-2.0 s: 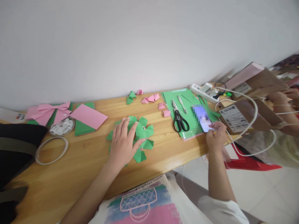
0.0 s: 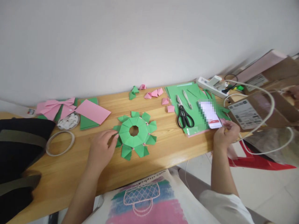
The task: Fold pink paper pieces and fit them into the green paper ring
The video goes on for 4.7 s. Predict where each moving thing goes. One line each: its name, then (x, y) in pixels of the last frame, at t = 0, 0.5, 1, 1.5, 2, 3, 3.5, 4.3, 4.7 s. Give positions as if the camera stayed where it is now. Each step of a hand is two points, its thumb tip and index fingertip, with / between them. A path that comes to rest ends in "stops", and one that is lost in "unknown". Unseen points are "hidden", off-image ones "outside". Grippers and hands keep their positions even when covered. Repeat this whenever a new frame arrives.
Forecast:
right hand: (221, 128)/(224, 122) (223, 130)/(224, 125) (218, 127)/(220, 121) (215, 126)/(217, 119) (213, 124)/(220, 115) (213, 124)/(223, 115) (219, 128)/(225, 118) (222, 130)/(227, 124) (217, 130)/(222, 122)

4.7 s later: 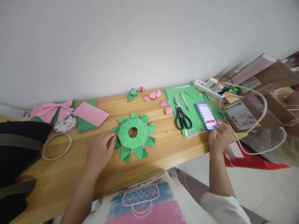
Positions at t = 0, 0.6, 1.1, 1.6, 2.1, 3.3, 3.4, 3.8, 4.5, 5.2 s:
left hand: (115, 137)/(117, 138) (113, 137)/(116, 136) (113, 137)/(116, 136) (113, 137)/(116, 136) (110, 139)/(111, 132) (107, 138)/(109, 135) (107, 138)/(109, 135) (107, 138)/(110, 135) (126, 140)/(123, 129) (147, 145)/(143, 121)
right hand: (214, 131)/(219, 123) (208, 127)/(215, 119) (203, 126)/(211, 118) (204, 125)/(213, 117) (202, 119)/(211, 113) (204, 119)/(210, 114) (204, 119)/(210, 115) (206, 119)/(213, 115) (152, 131)/(150, 125) (154, 111)/(150, 112)

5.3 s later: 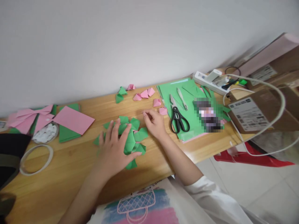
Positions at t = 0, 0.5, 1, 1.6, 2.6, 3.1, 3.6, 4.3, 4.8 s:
left hand: (137, 151)/(130, 126) (132, 143)/(126, 125) (134, 138)/(127, 121) (136, 131)/(126, 116) (137, 135)/(124, 116) (134, 140)/(126, 122) (135, 139)/(129, 121) (101, 139)/(102, 138) (107, 139)/(109, 140)
right hand: (144, 114)/(140, 116) (144, 114)/(141, 117) (146, 112)/(144, 113) (146, 112)/(144, 113) (147, 111)/(146, 113) (147, 111)/(146, 115) (147, 111)/(146, 115) (143, 112)/(145, 119) (134, 126)/(136, 126)

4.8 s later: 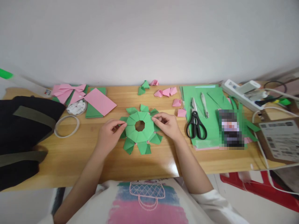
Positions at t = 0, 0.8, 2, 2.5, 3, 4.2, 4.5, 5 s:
left hand: (125, 124)/(126, 126) (127, 122)/(127, 125) (124, 122)/(122, 121) (126, 122)/(125, 119) (125, 123)/(125, 120) (125, 122)/(126, 122) (124, 122)/(126, 121) (126, 122)/(126, 117)
right hand: (153, 119)/(153, 120) (155, 119)/(155, 120) (153, 123)/(150, 118) (155, 121)/(150, 119) (159, 124)/(154, 122) (157, 122)/(154, 123) stops

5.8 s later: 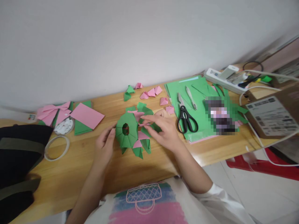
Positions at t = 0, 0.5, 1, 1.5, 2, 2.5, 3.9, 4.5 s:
green and pink origami ring: (129, 130) (127, 130) (126, 130) (125, 128) (125, 128) (125, 128) (122, 129) (128, 129)
left hand: (114, 129)/(117, 124) (132, 132)/(119, 115) (137, 129)/(121, 112) (139, 129)/(119, 110) (139, 130)/(121, 109) (142, 131)/(120, 111) (134, 129)/(114, 113) (130, 132)/(110, 116)
right hand: (146, 125)/(140, 121) (143, 124)/(137, 120) (143, 125)/(137, 122) (143, 126)/(138, 127) (143, 126)/(140, 127) (144, 126)/(140, 127) (142, 123)/(139, 123) (139, 127)/(137, 124)

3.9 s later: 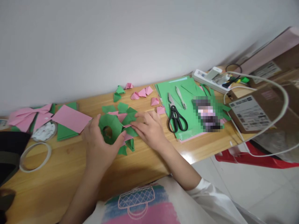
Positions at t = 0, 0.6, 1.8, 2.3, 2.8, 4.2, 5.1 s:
green and pink origami ring: (114, 131) (110, 133) hidden hidden (102, 139) (119, 132) (119, 132)

